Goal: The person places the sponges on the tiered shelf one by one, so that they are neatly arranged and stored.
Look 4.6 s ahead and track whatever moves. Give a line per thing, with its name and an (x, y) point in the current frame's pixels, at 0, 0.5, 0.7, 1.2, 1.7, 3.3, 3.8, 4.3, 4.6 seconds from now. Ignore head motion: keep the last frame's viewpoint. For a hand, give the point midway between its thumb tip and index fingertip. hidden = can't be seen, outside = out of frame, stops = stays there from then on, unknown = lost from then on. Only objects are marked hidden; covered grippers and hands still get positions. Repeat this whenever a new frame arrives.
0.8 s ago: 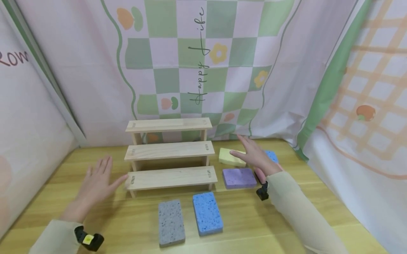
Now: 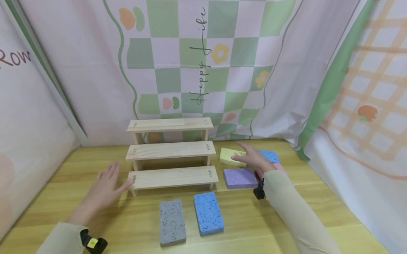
yellow sponge: (233, 157) (233, 157) (233, 157) (233, 157) (233, 156) (236, 149) (240, 135) (231, 121) (220, 117)
right hand: (242, 149) (242, 154) (242, 155) (244, 158) (245, 158) (250, 150) (254, 136) (246, 122) (235, 119)

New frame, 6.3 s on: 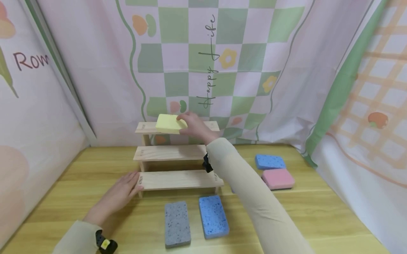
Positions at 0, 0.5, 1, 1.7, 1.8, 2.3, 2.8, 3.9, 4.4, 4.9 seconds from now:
right hand: (187, 126) (183, 127) (181, 126) (179, 125) (179, 125) (180, 125) (183, 119) (205, 120) (223, 122) (237, 125)

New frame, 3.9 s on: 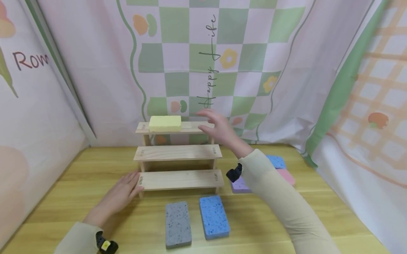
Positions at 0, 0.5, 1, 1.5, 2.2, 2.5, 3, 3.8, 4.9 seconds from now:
right hand: (206, 120) (224, 122) (238, 125) (251, 129) (268, 137) (273, 142) (279, 149) (280, 159) (278, 165)

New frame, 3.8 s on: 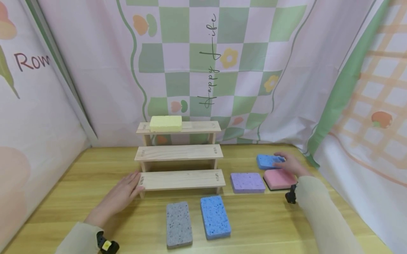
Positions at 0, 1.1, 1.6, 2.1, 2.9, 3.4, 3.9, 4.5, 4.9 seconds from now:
blue speckled sponge: (271, 162) (269, 163) (270, 163) (273, 159) (267, 140) (253, 132) (234, 128) (215, 125) (206, 124)
right hand: (281, 159) (279, 165) (280, 165) (284, 159) (279, 142) (266, 134) (246, 130) (227, 126) (219, 125)

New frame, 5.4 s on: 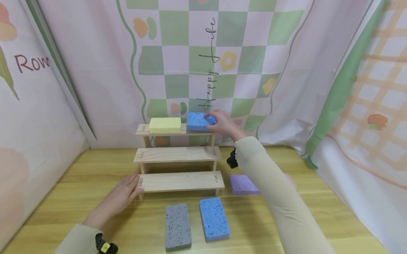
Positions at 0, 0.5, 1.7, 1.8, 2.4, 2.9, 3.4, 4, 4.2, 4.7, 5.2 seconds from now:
right hand: (213, 123) (210, 124) (210, 125) (210, 125) (213, 122) (220, 122) (229, 133) (240, 157) (244, 164) (253, 176) (255, 184)

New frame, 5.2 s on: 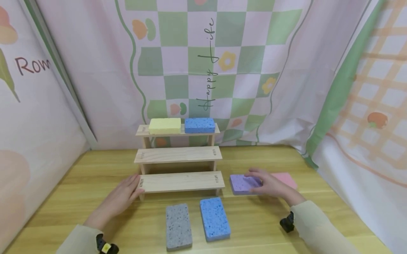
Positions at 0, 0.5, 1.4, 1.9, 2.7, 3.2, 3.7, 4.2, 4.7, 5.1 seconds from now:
purple sponge: (247, 184) (247, 183) (246, 184) (247, 184) (247, 173) (243, 168) (230, 164) (216, 158) (200, 159) (189, 159)
right hand: (255, 183) (256, 186) (255, 188) (257, 186) (259, 175) (254, 169) (241, 165) (227, 160) (211, 160) (200, 160)

